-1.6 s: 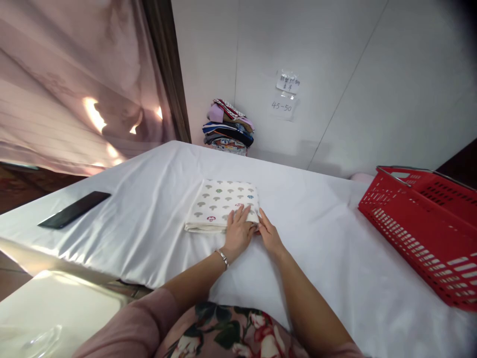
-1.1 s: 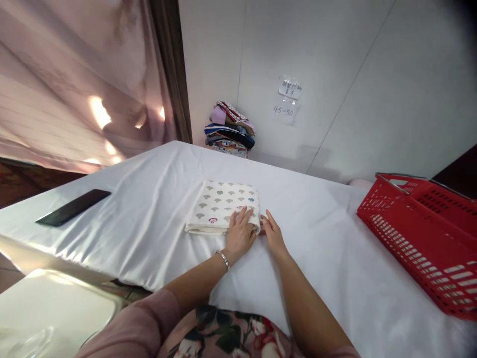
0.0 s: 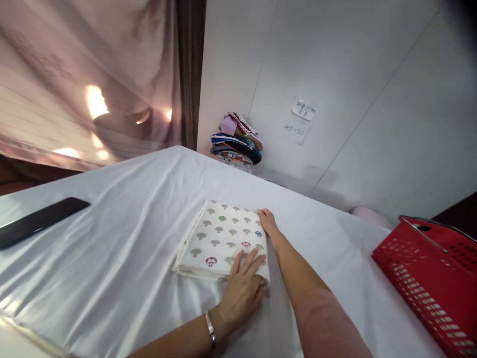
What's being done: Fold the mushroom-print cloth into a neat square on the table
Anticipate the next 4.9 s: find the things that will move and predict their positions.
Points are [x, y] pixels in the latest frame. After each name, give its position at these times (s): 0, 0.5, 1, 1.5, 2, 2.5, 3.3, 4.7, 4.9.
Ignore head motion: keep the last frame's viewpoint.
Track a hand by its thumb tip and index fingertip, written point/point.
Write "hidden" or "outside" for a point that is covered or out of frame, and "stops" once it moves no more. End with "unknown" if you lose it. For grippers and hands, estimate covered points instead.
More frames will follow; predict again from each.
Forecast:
left hand: [259, 285]/[262, 287] [261, 291]/[264, 292] [261, 290]/[263, 291] [244, 275]/[252, 266] [244, 273]/[250, 264] [239, 268]/[247, 273] [247, 273]/[247, 276] [242, 279]/[243, 279] [231, 276]/[231, 276]
right hand: [259, 210]/[258, 215] [259, 210]/[259, 216] [271, 243]/[269, 236] [265, 285]/[264, 264] [265, 281]/[261, 266] [264, 278]/[257, 262] [262, 280]/[257, 266] [254, 279]/[247, 263] [255, 278]/[247, 259]

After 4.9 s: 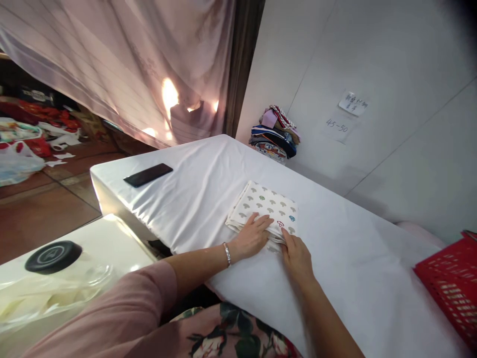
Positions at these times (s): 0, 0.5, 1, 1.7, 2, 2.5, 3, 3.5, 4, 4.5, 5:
white mushroom-print cloth: [265, 212] [265, 212] [263, 211] [266, 211] [265, 212] [266, 211] [265, 212] [268, 213] [266, 211] [273, 221] [275, 224]
left hand: [268, 238]/[266, 238] [265, 235]/[264, 234] [262, 235]/[260, 240] [239, 219]/[250, 217] [235, 219]/[246, 219] [235, 223]/[249, 220] [238, 227]/[248, 223] [259, 221]/[258, 206] [246, 201]/[244, 195] [252, 204]/[246, 205] [257, 206]/[249, 207]
right hand: [286, 245]/[281, 229] [288, 243]/[282, 226] [283, 244]/[277, 232] [279, 244]/[269, 229] [280, 246]/[268, 231] [278, 244]/[268, 230] [278, 245]/[266, 234] [279, 250]/[265, 235] [278, 240]/[274, 230] [295, 220]/[302, 213] [301, 224]/[304, 220]

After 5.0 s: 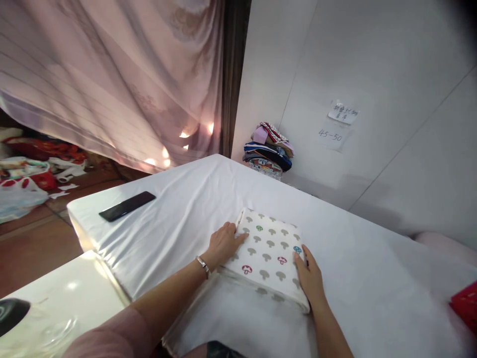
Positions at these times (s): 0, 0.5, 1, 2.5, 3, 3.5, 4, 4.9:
white mushroom-print cloth: [267, 255] [263, 253] [263, 253] [284, 260] [282, 260] [284, 260] [282, 262] [283, 265]
left hand: [244, 235]/[236, 235] [238, 228]/[228, 239] [238, 225]/[232, 230] [268, 238]/[270, 225] [267, 237]/[269, 225] [268, 227]/[269, 222] [260, 237]/[255, 236] [270, 251]/[271, 235]
right hand: [297, 254]/[302, 246] [295, 254]/[299, 245] [291, 255]/[299, 244] [275, 268]/[278, 249] [280, 271]/[281, 253] [320, 298]/[319, 285] [320, 280]/[329, 271] [295, 279]/[302, 265]

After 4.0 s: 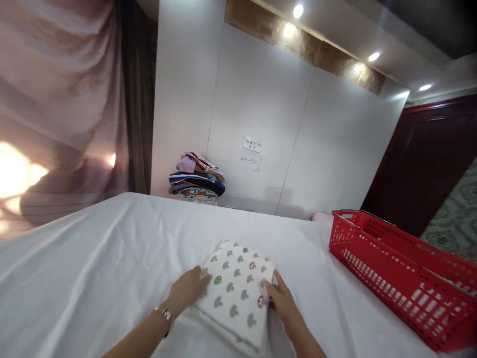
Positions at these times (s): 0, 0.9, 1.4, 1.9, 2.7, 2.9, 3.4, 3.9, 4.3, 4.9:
white mushroom-print cloth: [236, 288] [238, 291] [237, 289] [226, 290] [226, 295] [225, 300] [225, 299] [227, 300] [227, 298] [229, 303]
left hand: [208, 274]/[202, 278] [222, 284]/[219, 266] [213, 283]/[204, 277] [203, 289]/[192, 284] [207, 340]/[211, 320] [208, 329]/[212, 326] [207, 351]/[215, 331] [213, 337]/[216, 335] [208, 349]/[215, 341] [202, 342]/[208, 333]
right hand: [268, 283]/[273, 272] [250, 298]/[254, 281] [259, 313]/[264, 294] [255, 316]/[258, 292] [254, 336]/[246, 325] [258, 325]/[250, 318] [253, 353]/[246, 331] [258, 337]/[250, 328] [261, 344]/[250, 331] outside/[226, 337]

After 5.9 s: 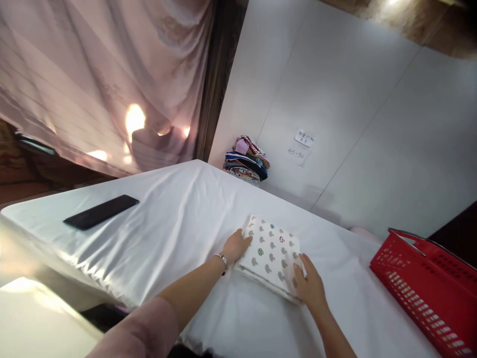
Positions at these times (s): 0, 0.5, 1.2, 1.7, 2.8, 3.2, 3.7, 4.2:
white mushroom-print cloth: [271, 256] [274, 256] [279, 250] [278, 251] [276, 249] [252, 246] [252, 249] hidden
left hand: [250, 237]/[244, 233] [254, 241]/[248, 231] [257, 251]/[253, 246] [258, 251]/[252, 254] [262, 253]/[255, 252] [233, 222]/[228, 216] [233, 224]/[234, 217] [245, 226]/[242, 222]
right hand: [296, 266]/[297, 256] [295, 254]/[302, 243] [256, 230]/[257, 221] [250, 227]/[253, 219] [298, 262]/[300, 253] [273, 286]/[276, 266] [272, 234]/[275, 229] unknown

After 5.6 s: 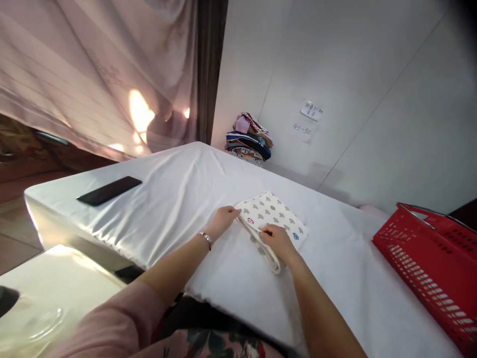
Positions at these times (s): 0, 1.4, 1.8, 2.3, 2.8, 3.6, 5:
left hand: [240, 211]/[236, 218] [254, 228]/[250, 236] [255, 232]/[252, 237] [256, 232]/[252, 237] [256, 231]/[252, 236] [249, 224]/[247, 229] [243, 203]/[241, 198]
right hand: [262, 234]/[262, 239] [266, 232]/[263, 234] [264, 232]/[261, 233] [261, 234]/[257, 232] [262, 232]/[259, 226] [261, 235]/[255, 230] [263, 243]/[253, 237]

